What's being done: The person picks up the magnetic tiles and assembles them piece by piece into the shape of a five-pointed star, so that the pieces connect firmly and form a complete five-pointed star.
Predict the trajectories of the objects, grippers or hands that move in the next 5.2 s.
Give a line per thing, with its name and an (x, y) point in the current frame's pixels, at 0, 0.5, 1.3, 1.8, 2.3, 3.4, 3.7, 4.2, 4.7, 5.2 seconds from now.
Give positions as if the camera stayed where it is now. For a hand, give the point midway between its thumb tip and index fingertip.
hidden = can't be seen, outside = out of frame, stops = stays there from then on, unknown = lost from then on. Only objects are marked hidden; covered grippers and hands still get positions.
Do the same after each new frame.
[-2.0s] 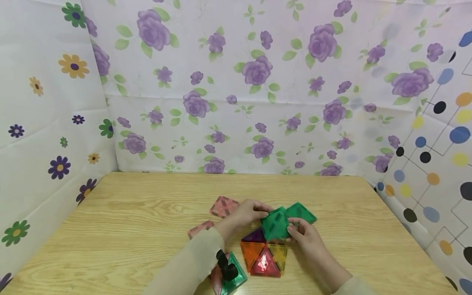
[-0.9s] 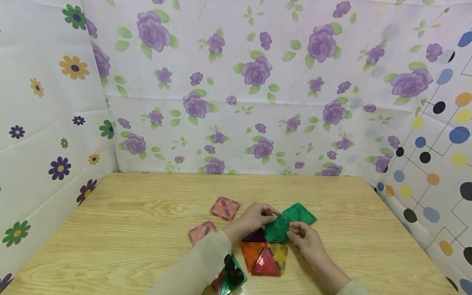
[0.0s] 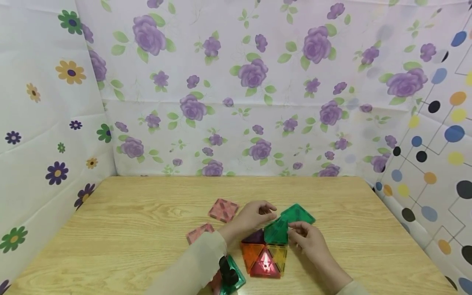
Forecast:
green magnetic tile pair: (298, 215) (296, 217) (299, 217) (296, 214) (288, 213) (286, 188) (284, 190) (282, 201) (282, 224) (286, 248)
left hand: (273, 211) (285, 202) (288, 214) (286, 210) (272, 205) (270, 182) (266, 186) (264, 198) (263, 222) (268, 248)
right hand: (284, 225) (297, 209) (303, 216) (298, 215) (293, 212) (296, 184) (293, 184) (291, 191) (287, 211) (287, 231)

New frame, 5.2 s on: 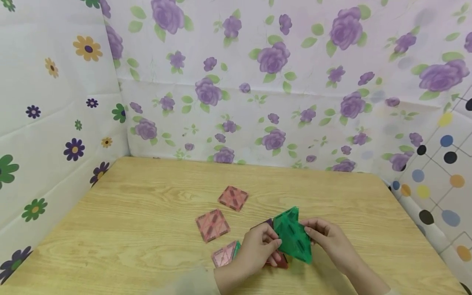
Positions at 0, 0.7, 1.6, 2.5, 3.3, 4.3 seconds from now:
green magnetic tile pair: (295, 240) (299, 256) (298, 255) (298, 255) (298, 254) (298, 250)
left hand: (277, 238) (282, 257) (286, 272) (287, 268) (286, 266) (251, 243)
right hand: (297, 223) (298, 238) (295, 236) (294, 236) (295, 235) (293, 222)

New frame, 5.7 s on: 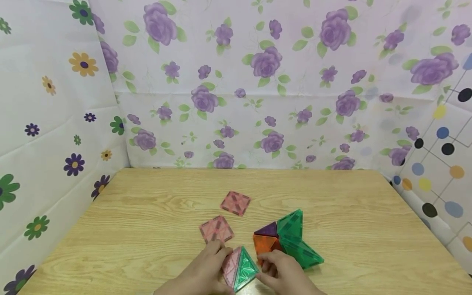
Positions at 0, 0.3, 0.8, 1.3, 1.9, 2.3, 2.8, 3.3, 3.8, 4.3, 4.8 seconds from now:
pink and green magnetic tile pair: (239, 269) (239, 268) (240, 266) (240, 265) (243, 255) (248, 250) (257, 247) (265, 250) (271, 255) stops
left hand: (232, 268) (232, 267) (232, 267) (233, 266) (237, 254) (240, 239) (242, 235) (256, 242) (260, 251) (260, 255) (267, 257)
right hand: (252, 266) (251, 264) (248, 264) (248, 260) (254, 247) (262, 242) (270, 242) (277, 251) (279, 258) (276, 254) (277, 252)

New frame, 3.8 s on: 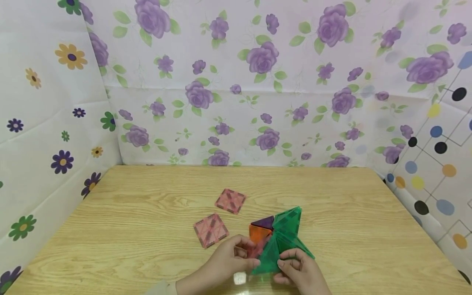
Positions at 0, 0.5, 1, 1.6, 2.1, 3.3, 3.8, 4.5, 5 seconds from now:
left hand: (255, 249) (255, 254) (261, 255) (264, 261) (268, 260) (267, 273) (258, 246) (234, 201) (226, 201)
right hand: (274, 256) (271, 252) (271, 251) (274, 255) (273, 257) (270, 253) (275, 236) (261, 195) (249, 186)

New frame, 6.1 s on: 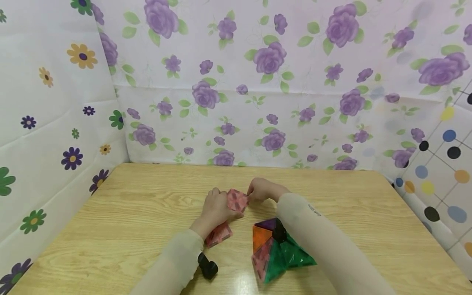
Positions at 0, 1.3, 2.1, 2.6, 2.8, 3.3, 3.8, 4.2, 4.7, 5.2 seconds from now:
pink magnetic tile pair: (236, 202) (247, 194) (260, 204) (264, 209) (264, 210) (265, 214) stops
left hand: (232, 207) (235, 187) (247, 198) (250, 203) (250, 204) (252, 206) (254, 208) (252, 202) (250, 191) (243, 193)
right hand: (245, 197) (256, 185) (269, 195) (270, 200) (271, 202) (269, 205) (268, 208) (267, 205) (262, 190) (257, 187)

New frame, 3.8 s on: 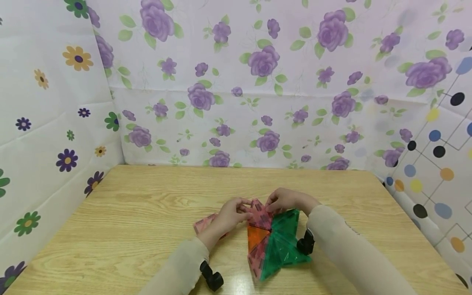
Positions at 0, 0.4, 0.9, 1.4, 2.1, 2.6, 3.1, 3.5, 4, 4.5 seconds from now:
left hand: (250, 207) (247, 202) (245, 191) (238, 193) (222, 205) (208, 216) (205, 228) (205, 232) (205, 228) (207, 225)
right hand: (263, 208) (262, 205) (257, 190) (252, 187) (236, 199) (222, 215) (221, 222) (221, 227) (221, 226) (220, 218)

